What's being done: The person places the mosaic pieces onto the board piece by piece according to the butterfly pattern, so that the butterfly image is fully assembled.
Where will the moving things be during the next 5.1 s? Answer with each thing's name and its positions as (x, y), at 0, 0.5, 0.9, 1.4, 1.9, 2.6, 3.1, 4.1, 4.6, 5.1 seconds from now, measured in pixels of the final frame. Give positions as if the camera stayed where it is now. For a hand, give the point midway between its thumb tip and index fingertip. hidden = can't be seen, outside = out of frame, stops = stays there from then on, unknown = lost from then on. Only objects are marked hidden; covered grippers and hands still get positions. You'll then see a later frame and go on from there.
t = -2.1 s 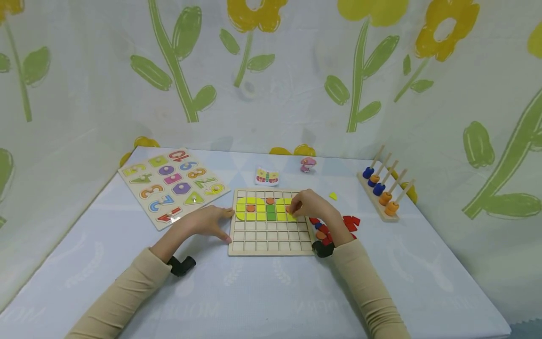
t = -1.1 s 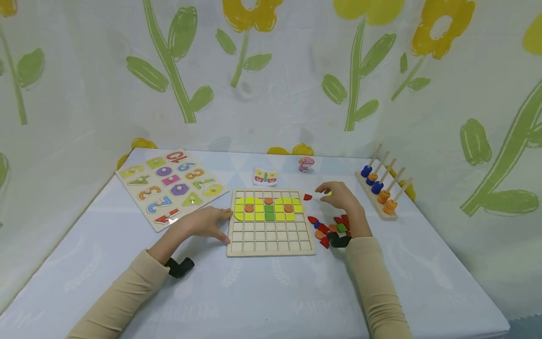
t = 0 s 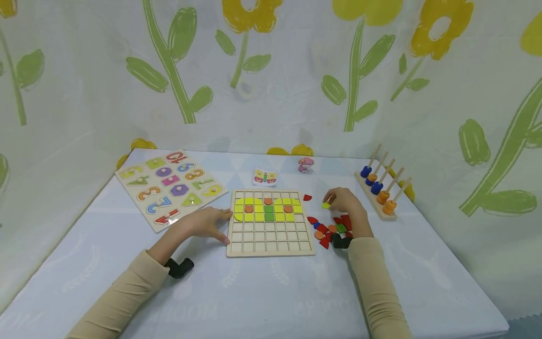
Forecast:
yellow quarter-circle tile: (326, 205) (326, 206) (316, 203) (301, 214) stops
right hand: (325, 206) (323, 208) (312, 205) (300, 213) (295, 216) (296, 218) (295, 219) (302, 216) (309, 223) (309, 216)

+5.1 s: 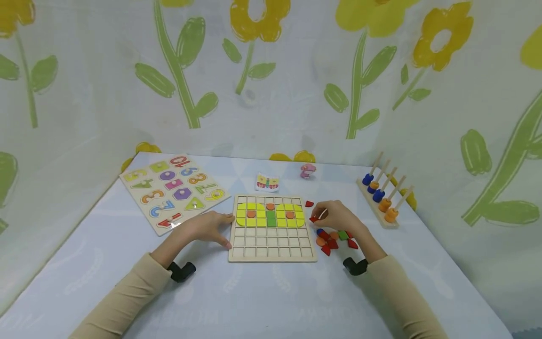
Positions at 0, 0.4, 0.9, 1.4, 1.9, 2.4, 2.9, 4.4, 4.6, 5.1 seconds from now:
red quarter-circle tile: (313, 219) (293, 218) (258, 223) (246, 231) (242, 231) stops
right hand: (311, 222) (290, 222) (254, 228) (241, 234) (236, 235) (235, 235) (236, 234) (288, 228) (303, 234) (324, 239)

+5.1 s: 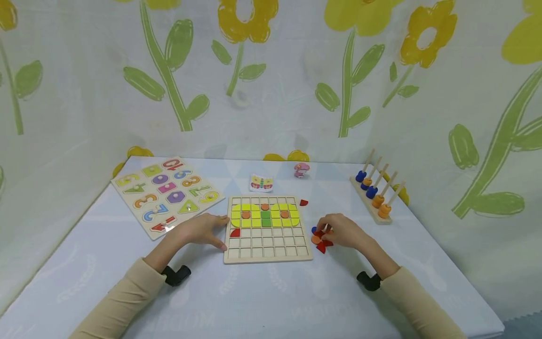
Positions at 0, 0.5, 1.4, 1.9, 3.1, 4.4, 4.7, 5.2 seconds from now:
red square tile: (320, 234) (318, 233) (293, 227) (264, 226) (245, 232) stops
right hand: (318, 237) (316, 237) (289, 226) (259, 228) (242, 231) (271, 212) (298, 203) (333, 214)

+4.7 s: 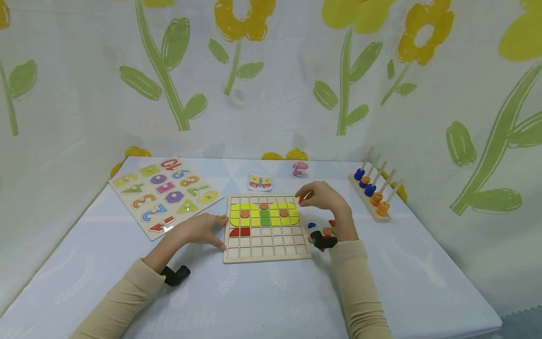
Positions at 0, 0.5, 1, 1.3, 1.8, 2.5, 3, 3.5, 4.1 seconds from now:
red square tile: (341, 220) (341, 220) (341, 220) (342, 220) (342, 219) (334, 209) (317, 192) (285, 197) (260, 223)
right hand: (297, 201) (332, 212) (339, 220) (340, 222) (339, 220) (331, 211) (311, 195) (282, 197) (255, 222)

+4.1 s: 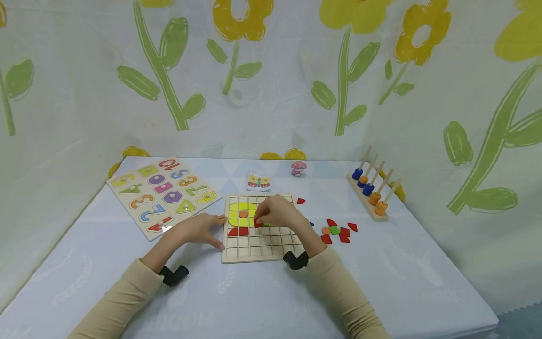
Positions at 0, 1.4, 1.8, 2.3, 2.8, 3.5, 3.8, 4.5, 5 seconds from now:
green square tile: (335, 230) (335, 230) (335, 230) (335, 230) (334, 230) (334, 230) (334, 230) (319, 221) (288, 224)
right hand: (254, 222) (251, 230) (251, 232) (267, 226) (309, 231) (334, 234) (334, 234) (316, 223) (286, 226)

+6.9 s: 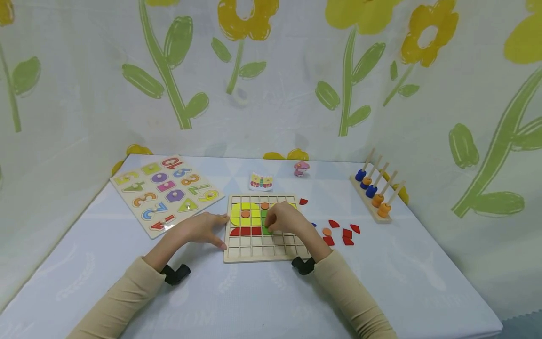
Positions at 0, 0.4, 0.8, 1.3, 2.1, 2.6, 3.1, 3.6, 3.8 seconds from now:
red square tile: (329, 241) (329, 241) (329, 241) (329, 241) (328, 238) (303, 235) (280, 231) stops
right hand: (265, 231) (270, 230) (310, 228) (327, 242) (324, 241) (300, 234) (277, 230) stops

